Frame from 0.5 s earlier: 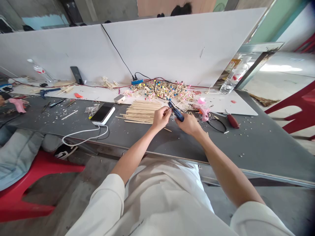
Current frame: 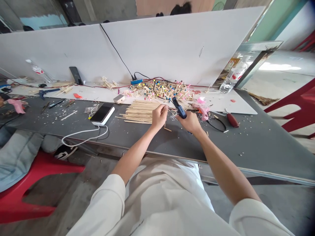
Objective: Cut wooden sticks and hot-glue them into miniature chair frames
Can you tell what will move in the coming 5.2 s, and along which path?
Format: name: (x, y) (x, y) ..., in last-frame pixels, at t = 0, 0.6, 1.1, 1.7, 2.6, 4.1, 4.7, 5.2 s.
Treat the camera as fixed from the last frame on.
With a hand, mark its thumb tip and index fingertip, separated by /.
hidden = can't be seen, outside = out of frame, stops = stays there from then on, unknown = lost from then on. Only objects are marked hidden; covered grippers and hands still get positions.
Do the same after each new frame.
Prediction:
dark blue cutting pliers: (180, 109) (191, 104) (193, 103) (193, 103) (189, 105) (256, 137) (261, 136) (261, 136)
short wooden stick: (168, 108) (171, 119) (173, 128) (173, 128) (173, 128) (174, 127) (175, 128) (174, 125)
left hand: (169, 105)/(169, 109) (169, 117)/(171, 117) (169, 111)/(170, 111) (167, 106)/(169, 108) (165, 125)/(168, 120) (171, 126)/(175, 128) (174, 127)/(173, 128) (175, 122)/(177, 124)
right hand: (177, 116)/(181, 120) (184, 111)/(187, 115) (185, 110)/(187, 115) (185, 110)/(186, 115) (182, 111)/(183, 115) (248, 133)/(262, 133) (207, 109)/(211, 109) (206, 115)/(209, 114)

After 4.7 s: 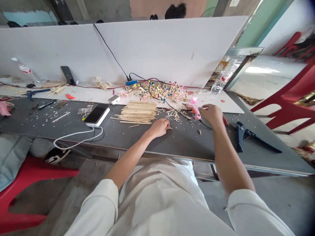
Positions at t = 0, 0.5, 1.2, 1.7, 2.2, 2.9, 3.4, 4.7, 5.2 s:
pink hot glue gun: (195, 111) (197, 109) (190, 107) (182, 113) (184, 112) (183, 112) (184, 111) (188, 110) (191, 108)
short wooden stick: (170, 128) (170, 124) (169, 119) (172, 121) (174, 122) (173, 122) (174, 123) (172, 120) (170, 114)
left hand: (169, 127)/(168, 128) (170, 121)/(172, 124) (171, 118)/(170, 118) (173, 120)/(170, 119) (177, 126)/(174, 122) (174, 126)/(175, 119) (173, 126)/(176, 118) (175, 125)/(174, 118) (173, 118)/(170, 113)
right hand: (200, 109)/(203, 109) (199, 114)/(202, 113) (180, 117)/(184, 116) (171, 122)/(174, 122) (174, 119)/(176, 121) (173, 120)/(175, 121) (175, 119)/(178, 121) (180, 112)/(183, 119) (183, 115)/(188, 120)

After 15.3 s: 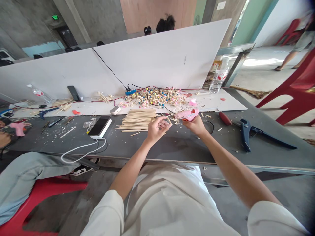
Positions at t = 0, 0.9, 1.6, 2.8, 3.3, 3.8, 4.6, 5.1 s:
pink hot glue gun: (188, 114) (188, 114) (188, 114) (199, 108) (198, 110) (197, 112) (197, 116) (197, 116)
right hand: (183, 123)/(188, 123) (184, 123)/(188, 124) (184, 123)/(189, 124) (188, 111)/(193, 117) (195, 112)/(195, 113) (195, 114)/(197, 119) (167, 136)/(163, 137) (171, 134)/(166, 132)

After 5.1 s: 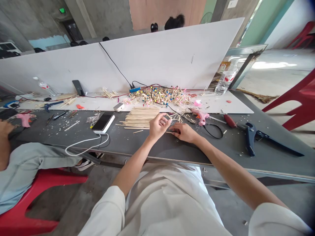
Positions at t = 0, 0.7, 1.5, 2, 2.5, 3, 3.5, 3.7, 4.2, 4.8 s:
short wooden stick: (169, 117) (169, 117) (170, 118) (171, 118) (172, 118) (172, 118) (171, 118) (171, 118) (174, 120) (177, 123)
short wooden stick: (170, 132) (169, 134) (172, 128) (174, 121) (175, 121) (175, 121) (174, 123) (175, 124) (181, 120) (179, 123)
left hand: (172, 120)/(167, 115) (173, 120)/(168, 115) (173, 122)/(169, 116) (174, 122)/(170, 116) (174, 123)/(171, 116) (174, 123)/(170, 116) (172, 121)/(170, 115) (172, 121)/(170, 115) (176, 125)/(173, 119) (178, 129)/(176, 122)
right hand: (174, 133)/(169, 131) (173, 134)/(168, 133) (175, 129)/(172, 130) (174, 123)/(174, 121) (173, 125)/(174, 122) (175, 123)/(174, 119) (175, 129)/(170, 121) (175, 128)/(171, 122) (181, 126)/(179, 117) (179, 130)/(176, 120)

